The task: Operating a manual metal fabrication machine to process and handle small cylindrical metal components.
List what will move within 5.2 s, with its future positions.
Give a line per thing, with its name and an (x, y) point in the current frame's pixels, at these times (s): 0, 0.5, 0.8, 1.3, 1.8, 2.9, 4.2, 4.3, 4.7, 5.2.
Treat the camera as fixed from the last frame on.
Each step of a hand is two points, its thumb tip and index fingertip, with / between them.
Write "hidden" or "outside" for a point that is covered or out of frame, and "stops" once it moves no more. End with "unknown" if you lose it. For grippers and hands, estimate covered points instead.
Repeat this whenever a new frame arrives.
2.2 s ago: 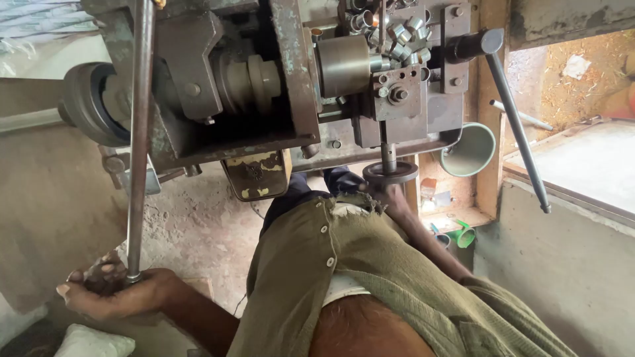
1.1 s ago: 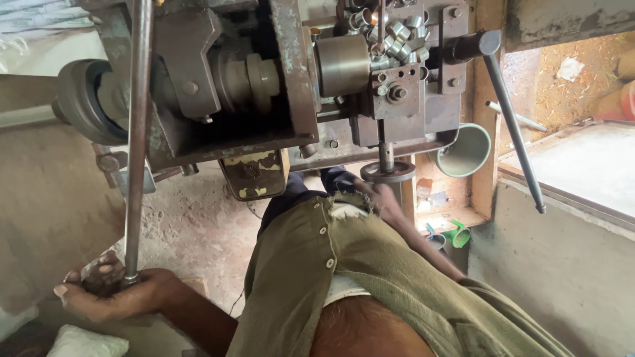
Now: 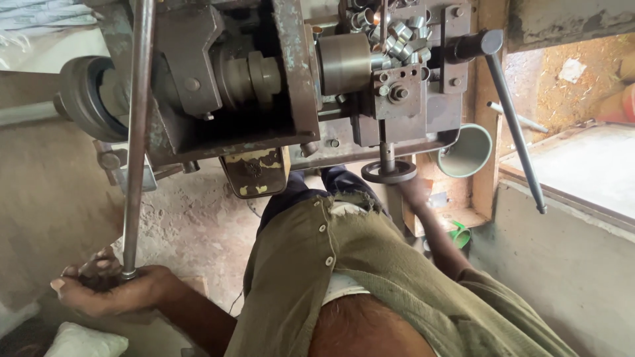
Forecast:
long steel lever: (137, 137) (140, 138) (142, 137) (144, 141) (152, 140) (142, 138) (154, 136) (149, 135) (137, 140) (140, 138)
left hand: (96, 268)/(60, 281) (94, 280)/(62, 276) (103, 268)/(65, 280) (104, 267)/(69, 279) (121, 265)/(88, 279) (96, 279)/(63, 276) (127, 265)/(95, 277) (115, 264)/(82, 279) (101, 267)/(64, 282) (101, 270)/(64, 283)
right hand: (394, 177)/(393, 166) (433, 159)/(401, 167) (436, 159)/(401, 165) (382, 172)/(379, 179) (386, 171)/(376, 167) (437, 160)/(404, 167) (389, 173)/(379, 168) (383, 174)/(371, 168) (386, 175)/(387, 171) (436, 161)/(404, 169)

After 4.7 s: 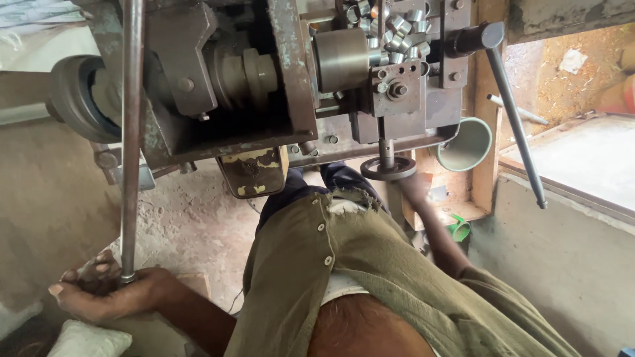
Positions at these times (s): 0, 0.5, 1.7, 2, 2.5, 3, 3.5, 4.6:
long steel lever: (131, 139) (134, 137) (140, 140) (147, 138) (136, 137) stops
left hand: (97, 268)/(59, 284) (97, 271)/(60, 285) (103, 272)/(66, 280) (114, 269)/(80, 278) (97, 268)/(58, 280) (92, 278)/(59, 276) (94, 282)/(66, 273) (98, 267)/(61, 278)
right hand: (386, 172)/(387, 167) (436, 157)/(404, 165) (383, 188)/(374, 193) (378, 170)/(368, 164) (369, 180)/(368, 176) (437, 157)/(405, 163) (402, 169)/(392, 181) (400, 183)/(390, 183)

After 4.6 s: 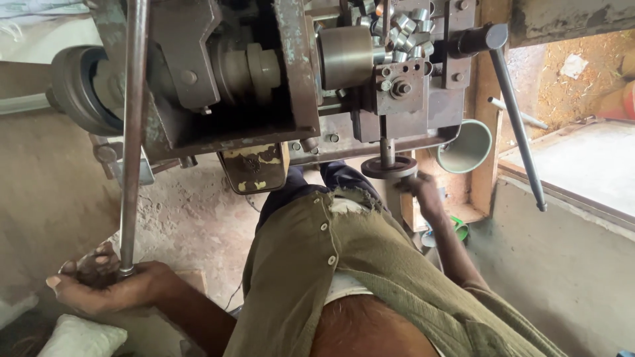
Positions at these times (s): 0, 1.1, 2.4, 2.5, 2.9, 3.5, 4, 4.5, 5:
left hand: (93, 264)/(56, 275) (109, 250)/(58, 279) (91, 265)/(54, 275) (88, 262)/(52, 275) (86, 277)/(50, 273) (100, 260)/(59, 280) (93, 274)/(61, 270) (49, 295)/(62, 263) (51, 293)/(75, 265)
right hand: (398, 180)/(388, 181) (437, 153)/(401, 164) (399, 172)/(392, 172) (374, 173)/(375, 167) (433, 156)/(401, 162) (429, 158)/(401, 164) (398, 189)/(387, 192) (373, 177)/(370, 168) (385, 178)/(383, 177)

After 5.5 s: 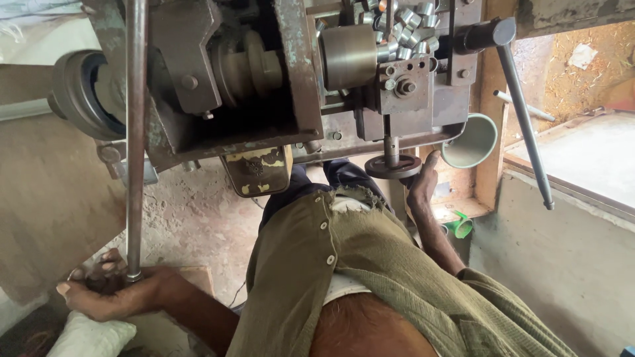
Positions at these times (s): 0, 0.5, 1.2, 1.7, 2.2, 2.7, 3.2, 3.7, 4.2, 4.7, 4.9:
left hand: (98, 273)/(64, 284) (69, 294)/(87, 266) (101, 289)/(88, 275) (100, 276)/(63, 281) (108, 277)/(65, 282) (94, 285)/(60, 283) (104, 262)/(67, 283) (60, 295)/(80, 263) (69, 295)/(85, 264) (103, 273)/(68, 281) (70, 293)/(81, 267)
right hand: (441, 155)/(405, 161) (391, 166)/(381, 171) (388, 167)/(373, 162) (388, 170)/(387, 167) (439, 156)/(408, 162) (439, 157)/(406, 167) (412, 173)/(405, 172) (379, 178)/(367, 173) (374, 182)/(377, 175) (441, 154)/(408, 160) (442, 153)/(406, 161)

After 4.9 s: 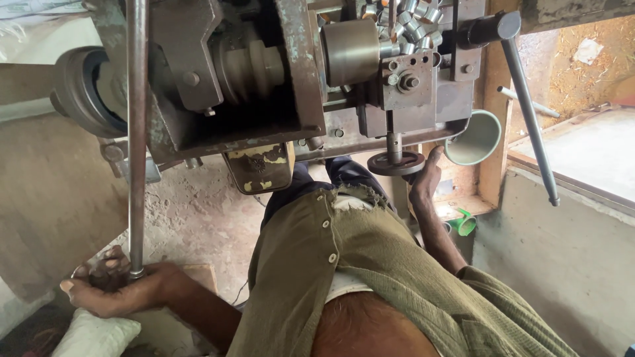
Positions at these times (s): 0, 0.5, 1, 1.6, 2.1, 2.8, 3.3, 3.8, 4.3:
left hand: (70, 291)/(81, 265) (101, 266)/(66, 275) (126, 267)/(95, 280) (81, 286)/(60, 265) (94, 274)/(64, 272) (79, 288)/(81, 262) (109, 256)/(72, 278) (98, 261)/(63, 278) (65, 287)/(85, 264)
right hand: (444, 150)/(407, 159) (363, 169)/(365, 169) (376, 169)/(378, 168) (390, 165)/(390, 165) (440, 152)/(408, 158) (394, 163)/(384, 177) (365, 176)/(366, 179) (390, 180)/(384, 182) (432, 159)/(406, 159)

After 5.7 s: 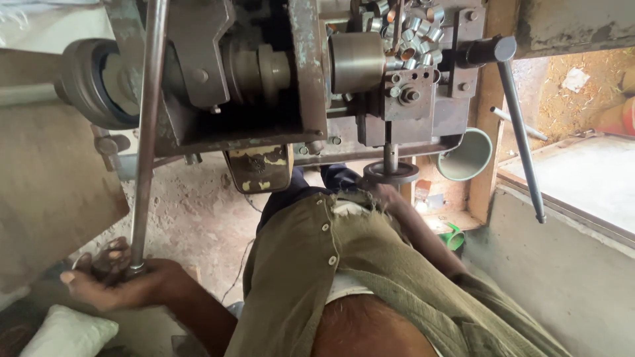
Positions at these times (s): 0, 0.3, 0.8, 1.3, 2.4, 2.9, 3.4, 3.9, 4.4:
left hand: (92, 281)/(72, 262) (84, 268)/(57, 263) (60, 280)/(74, 256) (69, 280)/(82, 253) (118, 255)/(85, 275) (90, 268)/(61, 260) (58, 278)/(84, 256) (63, 282)/(80, 251) (100, 254)/(68, 264)
right hand: (375, 186)/(369, 182) (372, 179)/(365, 172) (375, 187)/(376, 186) (442, 163)/(409, 167) (379, 180)/(374, 176) (402, 181)/(399, 173) (437, 164)/(407, 166) (440, 162)/(403, 169) (374, 170)/(374, 173)

